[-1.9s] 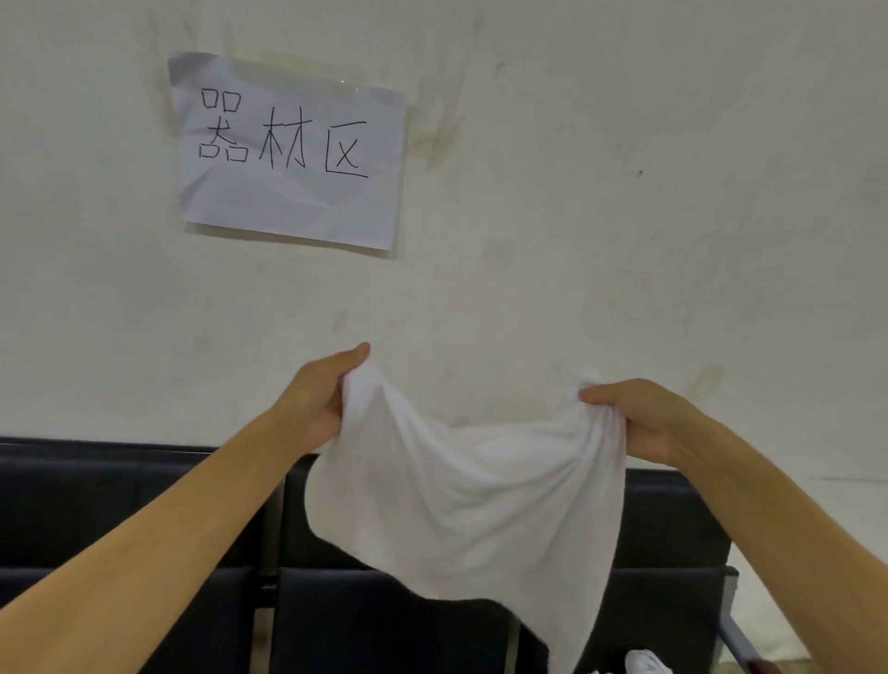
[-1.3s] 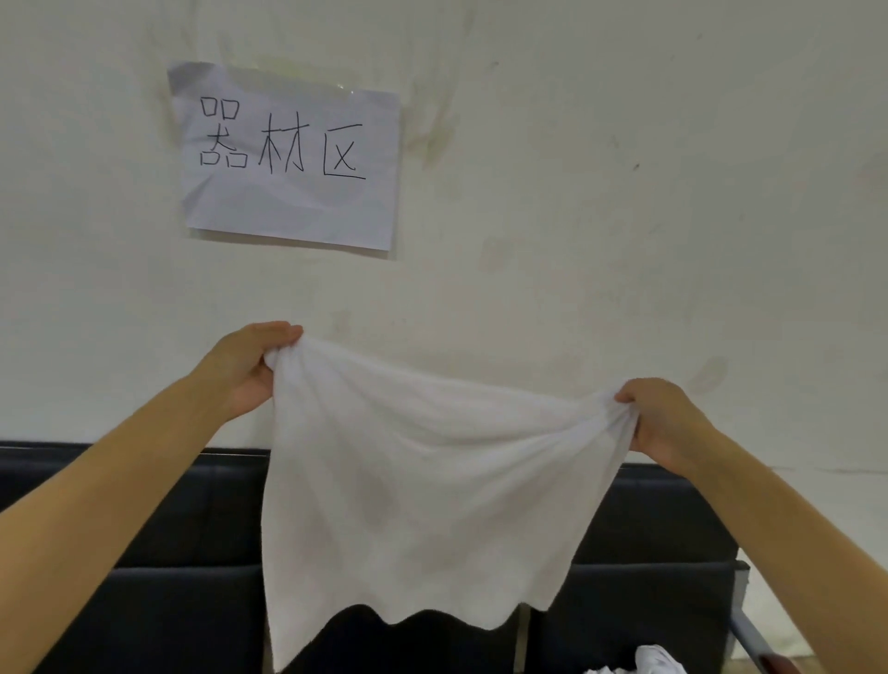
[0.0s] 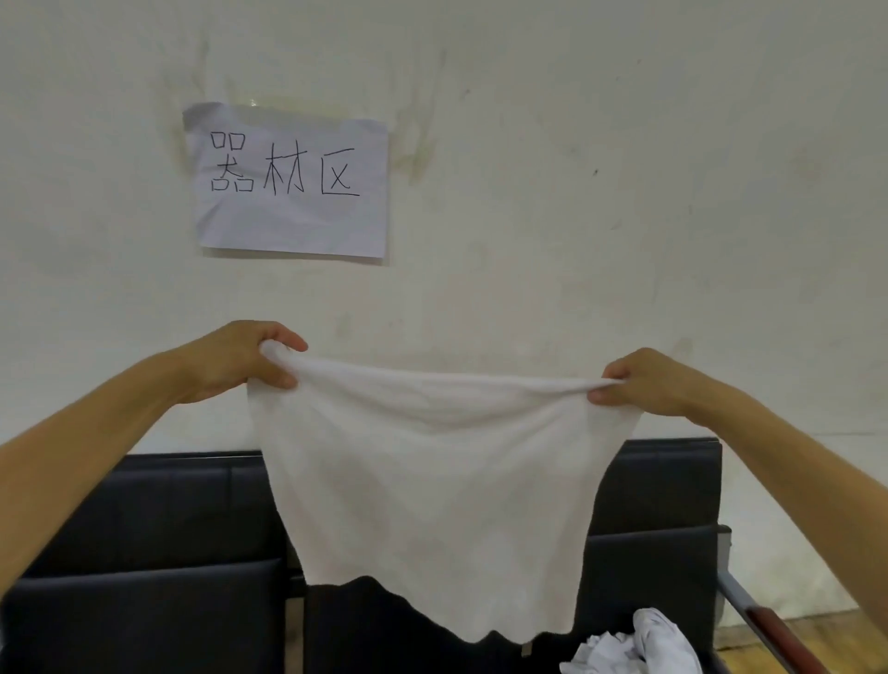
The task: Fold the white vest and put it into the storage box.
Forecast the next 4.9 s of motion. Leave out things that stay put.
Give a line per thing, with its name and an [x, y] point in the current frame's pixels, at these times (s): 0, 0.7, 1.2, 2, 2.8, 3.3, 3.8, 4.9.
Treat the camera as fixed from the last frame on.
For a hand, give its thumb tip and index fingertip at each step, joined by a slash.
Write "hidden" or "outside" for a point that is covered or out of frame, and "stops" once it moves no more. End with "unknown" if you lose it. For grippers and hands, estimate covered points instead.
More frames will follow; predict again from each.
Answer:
white vest: [444, 493] [429, 554] [414, 566] outside outside outside outside outside
left hand: [294, 386]/[305, 358] [295, 442]/[305, 449] [305, 489]/[331, 483] outside outside outside outside outside
right hand: [587, 392]/[601, 405] [556, 471]/[564, 483] [532, 514]/[520, 514] outside outside outside outside outside

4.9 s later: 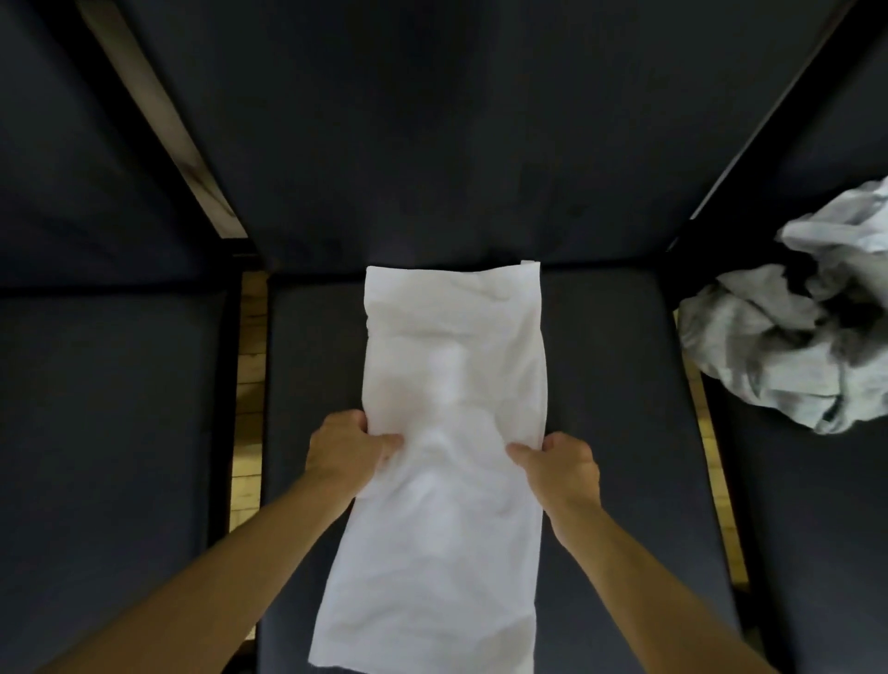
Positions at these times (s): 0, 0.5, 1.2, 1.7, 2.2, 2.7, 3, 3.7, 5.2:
white vest: [447, 466] [446, 491] hidden hidden hidden hidden hidden outside outside
right hand: [512, 444]/[528, 462] [529, 449]/[548, 409] unknown

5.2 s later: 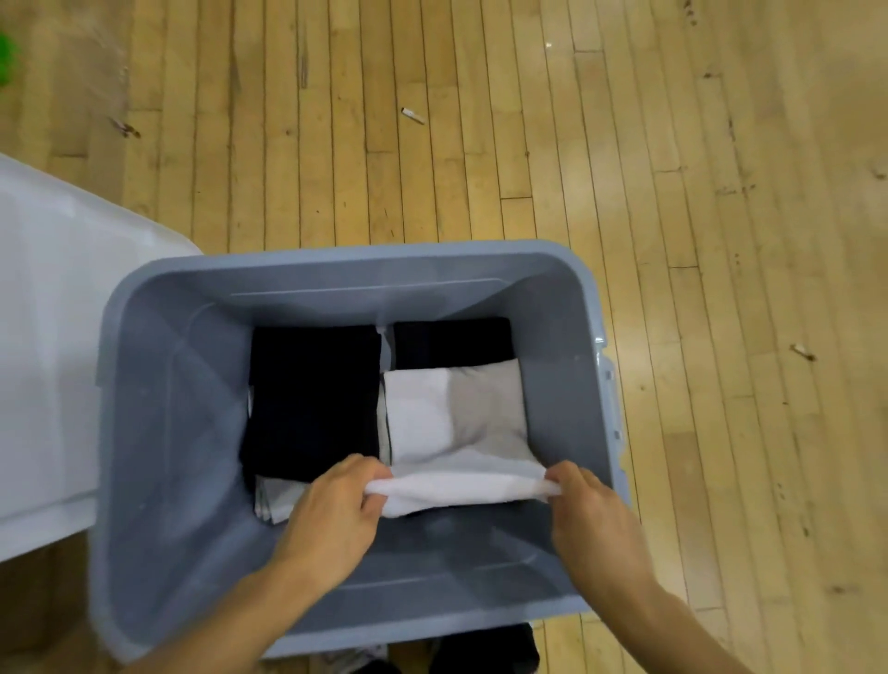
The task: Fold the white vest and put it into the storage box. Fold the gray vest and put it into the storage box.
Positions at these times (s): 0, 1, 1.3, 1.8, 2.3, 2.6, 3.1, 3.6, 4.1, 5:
white vest: [465, 479] [448, 390] [440, 386] hidden hidden hidden hidden hidden hidden hidden
left hand: [380, 485]/[393, 488] [422, 368]/[414, 335] [433, 400]/[416, 337] unknown
right hand: [567, 505]/[547, 493] [476, 345]/[479, 313] [443, 407]/[443, 329] unknown

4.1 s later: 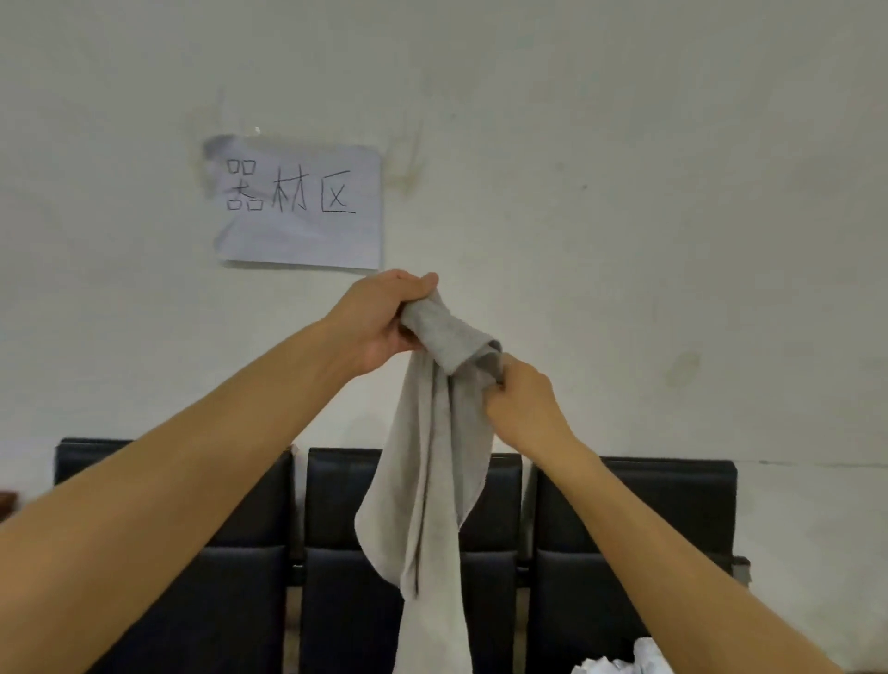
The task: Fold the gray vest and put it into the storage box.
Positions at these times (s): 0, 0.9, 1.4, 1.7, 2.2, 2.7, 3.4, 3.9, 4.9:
gray vest: [430, 466] [381, 477] [398, 445] [387, 465] [361, 437] [364, 417] [346, 430] [340, 406] [329, 420]
left hand: [438, 279]/[427, 288] [398, 377]/[405, 375] [411, 333]/[439, 365] [407, 341]/[433, 360] [385, 327]/[403, 348] [352, 320]/[358, 352] [273, 374]/[291, 384] [240, 338]/[267, 327] [233, 326]/[238, 323]
right hand: [492, 381]/[481, 389] [378, 341]/[399, 332] [404, 356]/[395, 353] [411, 328]/[393, 350] [431, 375]/[413, 382] [406, 388]/[413, 420] [458, 347]/[449, 351] [479, 366]/[476, 362] [494, 342]/[490, 348]

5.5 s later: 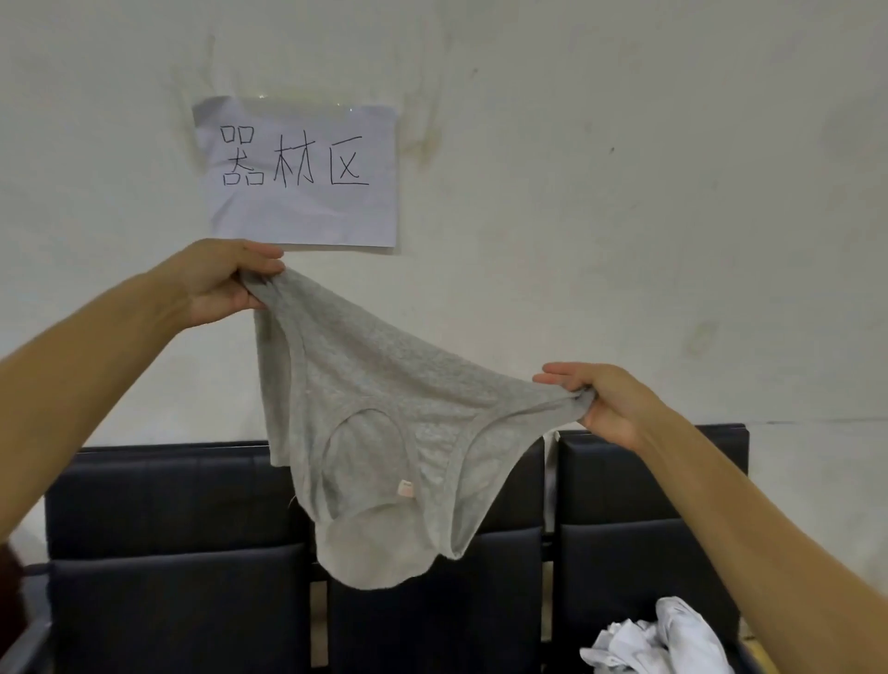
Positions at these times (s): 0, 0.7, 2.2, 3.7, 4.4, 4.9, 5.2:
gray vest: [395, 410] [449, 441] outside outside outside outside outside
left hand: [281, 271]/[289, 256] [292, 334]/[307, 327] outside outside outside outside outside
right hand: [560, 388]/[540, 372] [622, 374]/[607, 351] outside outside outside outside outside

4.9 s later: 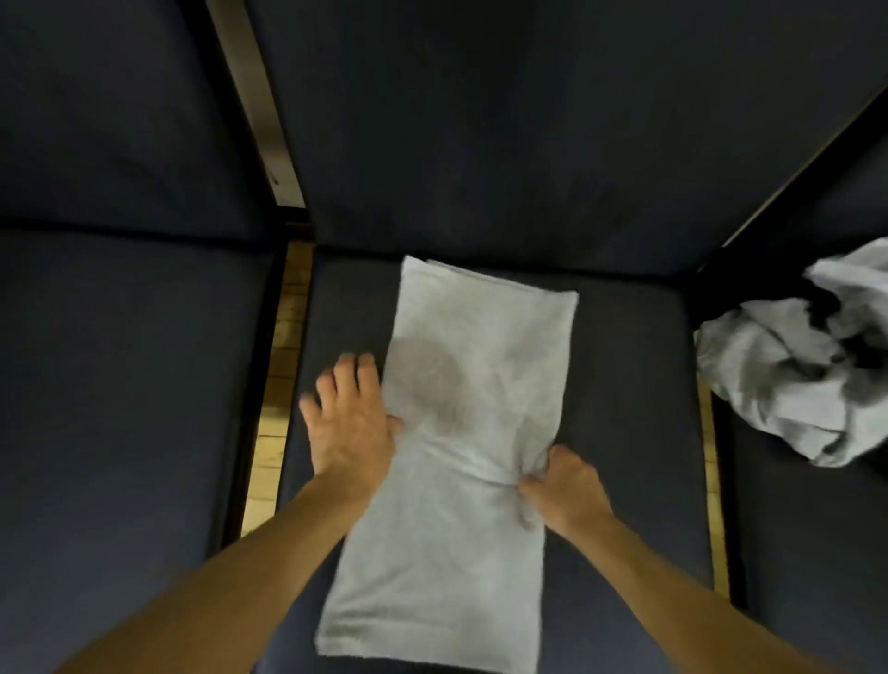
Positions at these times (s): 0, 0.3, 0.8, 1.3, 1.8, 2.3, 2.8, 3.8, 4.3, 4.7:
gray vest: [458, 466] [460, 471] [468, 466] [634, 489] hidden hidden hidden hidden outside outside
left hand: [404, 412]/[364, 347] [425, 443]/[379, 421] [452, 449]/[417, 420] [481, 434]/[488, 351] unknown
right hand: [524, 467]/[545, 460] [525, 477]/[533, 483] [529, 473]/[541, 462] [844, 458]/[830, 444] unknown

